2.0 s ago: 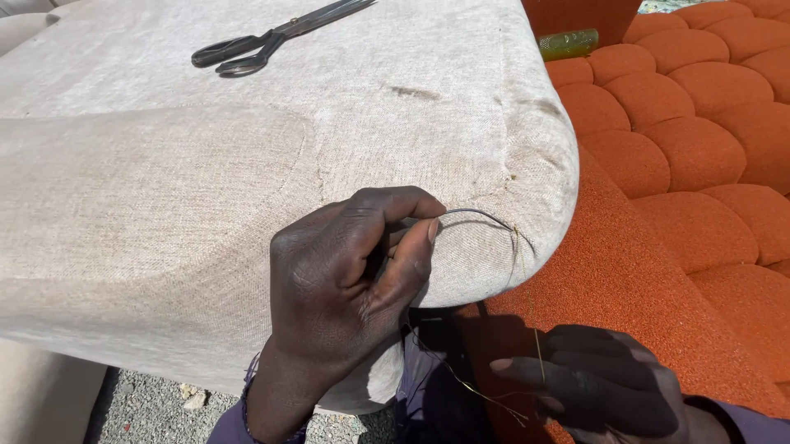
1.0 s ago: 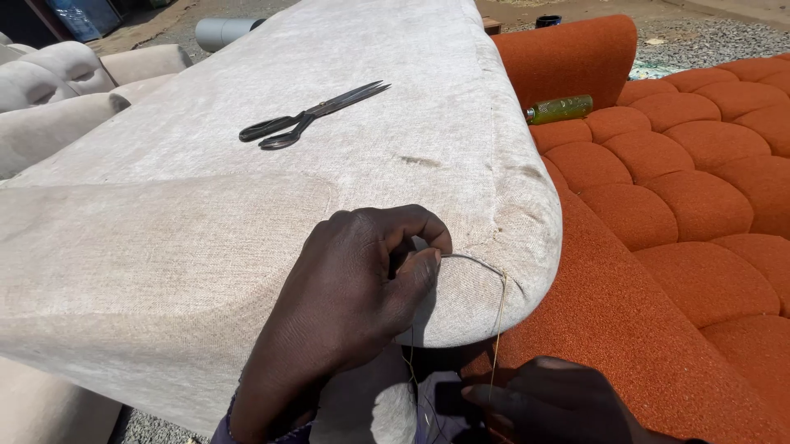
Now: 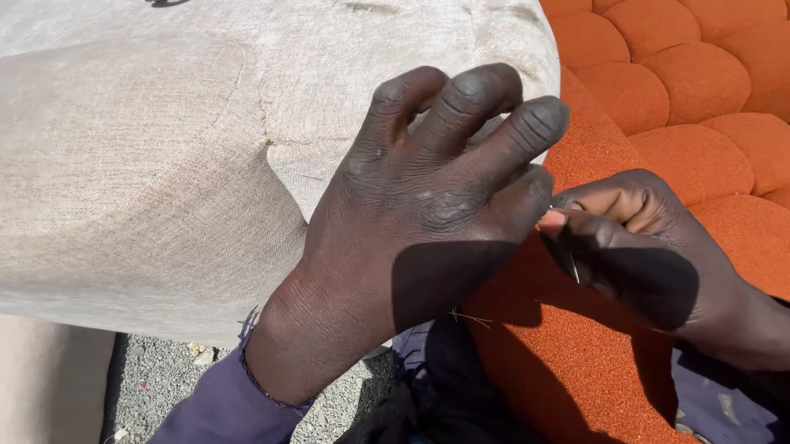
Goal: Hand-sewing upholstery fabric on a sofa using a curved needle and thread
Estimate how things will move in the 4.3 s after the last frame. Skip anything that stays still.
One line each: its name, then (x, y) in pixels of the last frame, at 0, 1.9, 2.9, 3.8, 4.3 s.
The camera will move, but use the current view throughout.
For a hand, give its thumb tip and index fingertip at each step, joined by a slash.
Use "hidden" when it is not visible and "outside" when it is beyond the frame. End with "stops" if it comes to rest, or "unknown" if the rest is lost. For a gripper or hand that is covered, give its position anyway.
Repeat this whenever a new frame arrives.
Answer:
curved needle: (570, 257) (351, 440) (291, 394) (290, 373) (321, 354)
yellow thread: (469, 318) (501, 212) (446, 223) (477, 234) (536, 306)
left hand: (528, 153)/(515, 181) (381, 437)/(418, 430) (307, 410)/(335, 416) (308, 398)/(328, 400) (314, 354)/(335, 334)
right hand: (546, 220)/(603, 281) (533, 248)/(514, 240) unknown

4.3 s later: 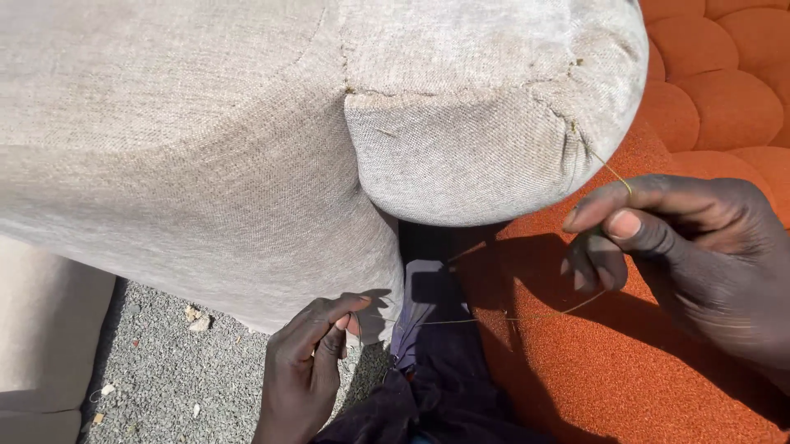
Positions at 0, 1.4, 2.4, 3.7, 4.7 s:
curved needle: (349, 321) (558, 101) (676, 301) (609, 105) (567, 121)
yellow thread: (592, 296) (576, 231) hidden (553, 218) (541, 222)
left hand: (343, 319)/(364, 303) (526, 108)/(526, 128) (713, 204)/(712, 222) (526, 142)/(537, 154) (542, 163)/(548, 167)
right hand: (612, 215)/(573, 219) (569, 261)/(543, 233) (609, 229)/(603, 269) (529, 285)/(498, 246) (522, 282)/(491, 251)

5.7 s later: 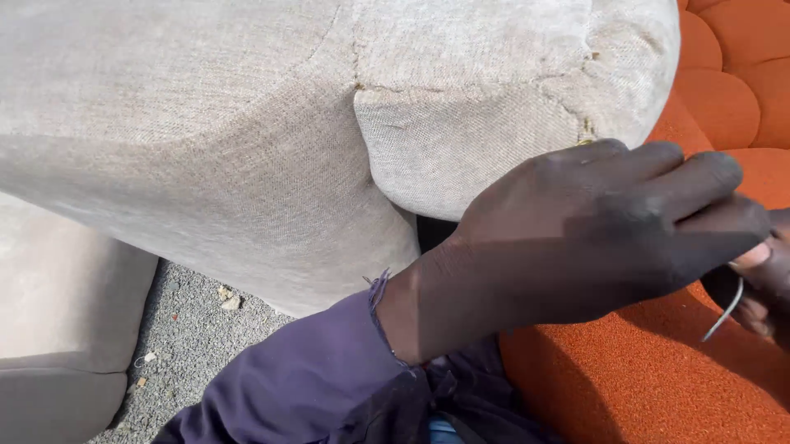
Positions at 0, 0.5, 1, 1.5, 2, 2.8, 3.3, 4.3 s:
curved needle: (728, 308) (307, 310) (293, 332) (455, 110) outside (526, 223) (530, 222) (561, 205)
yellow thread: (588, 128) (543, 311) (614, 347) (548, 262) (546, 213) (580, 131) (591, 125) hidden
left hand: (679, 231)/(677, 246) (368, 319)/(400, 301) (342, 325)/(365, 297) (513, 128)/(525, 123) outside (511, 178)/(538, 160) (503, 178)/(528, 166) (499, 178)/(532, 156)
right hand: (709, 253)/(732, 328) (706, 244)/(613, 267) outside/(750, 325) (726, 270)/(609, 272) outside/(739, 356) (584, 173)/(621, 144) (611, 129)/(621, 141) (595, 123)/(587, 133)

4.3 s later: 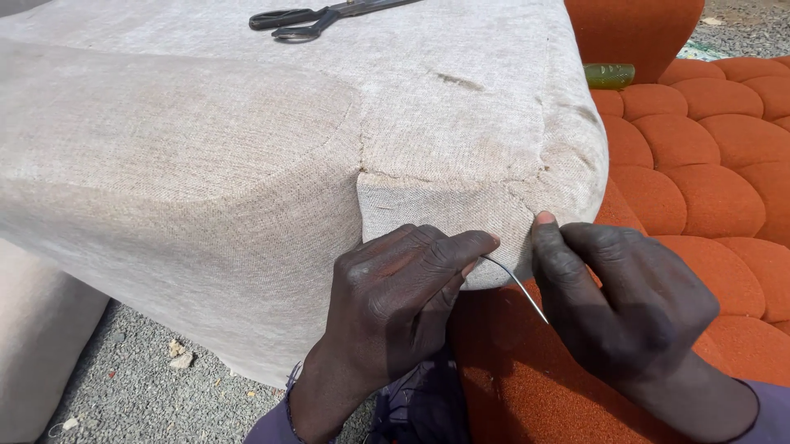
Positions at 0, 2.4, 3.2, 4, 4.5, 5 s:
curved needle: (518, 284) hidden (421, 92) stops
black-handled scissors: (331, 14) (331, 14) hidden (374, 352) (393, 354) (407, 335)
left hand: (464, 258)/(493, 242) (405, 135)/(415, 157) (274, 114)/(284, 116) outside outside outside
right hand: (546, 215)/(539, 223) (581, 299)/(573, 303) (600, 194)/(586, 176) (539, 215)/(541, 212) (551, 198)/(541, 194) (561, 213)/(568, 217)

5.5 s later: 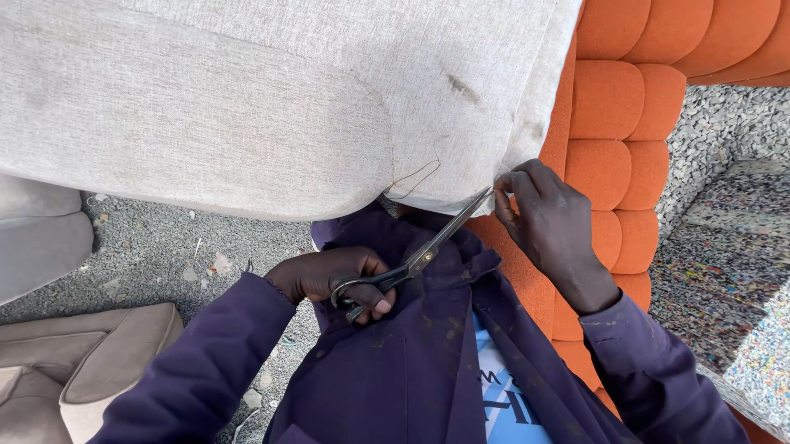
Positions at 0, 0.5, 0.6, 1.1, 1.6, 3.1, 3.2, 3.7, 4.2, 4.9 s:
curved needle: (438, 142) (438, 142) (438, 142) (438, 142) (438, 142) outside outside outside outside outside
yellow thread: (417, 176) (417, 176) (417, 176) (417, 176) (417, 176) outside outside outside outside outside
black-handled scissors: (420, 259) (435, 261) (438, 259) (454, 262) (363, 262) outside outside outside outside outside
left hand: (388, 312)/(386, 309) (406, 308)/(406, 318) (409, 307)/(409, 316) (429, 316)/(433, 323) (340, 349)/(352, 333) outside outside outside outside outside
right hand: (501, 184)/(504, 189) (515, 183)/(510, 191) (519, 185)/(510, 190) (518, 181)/(516, 188) (507, 193)/(500, 215) outside outside outside outside outside

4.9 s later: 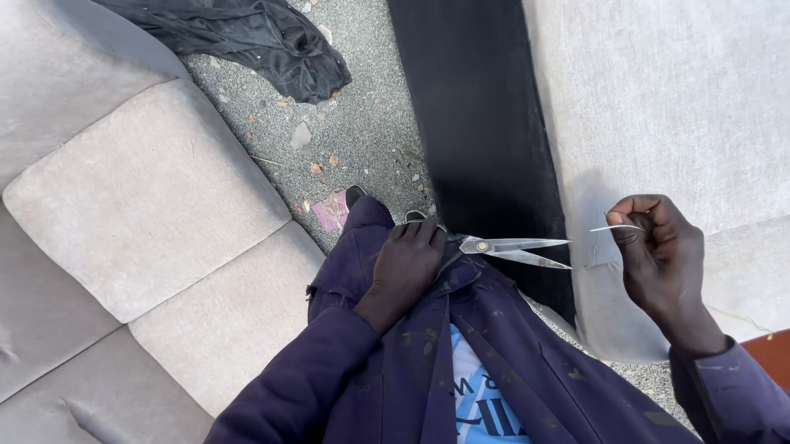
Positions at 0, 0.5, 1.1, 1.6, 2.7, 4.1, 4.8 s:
curved needle: (616, 227) (466, 75) outside outside outside hidden hidden
yellow thread: (738, 318) outside outside hidden hidden hidden hidden
black-handled scissors: (481, 247) (321, 37) outside outside outside hidden hidden
left hand: (436, 246)/(436, 237) (345, 102)/(321, 65) outside outside outside unknown
right hand: (613, 216)/(613, 219) (464, 69)/(446, 99) outside outside outside outside unknown

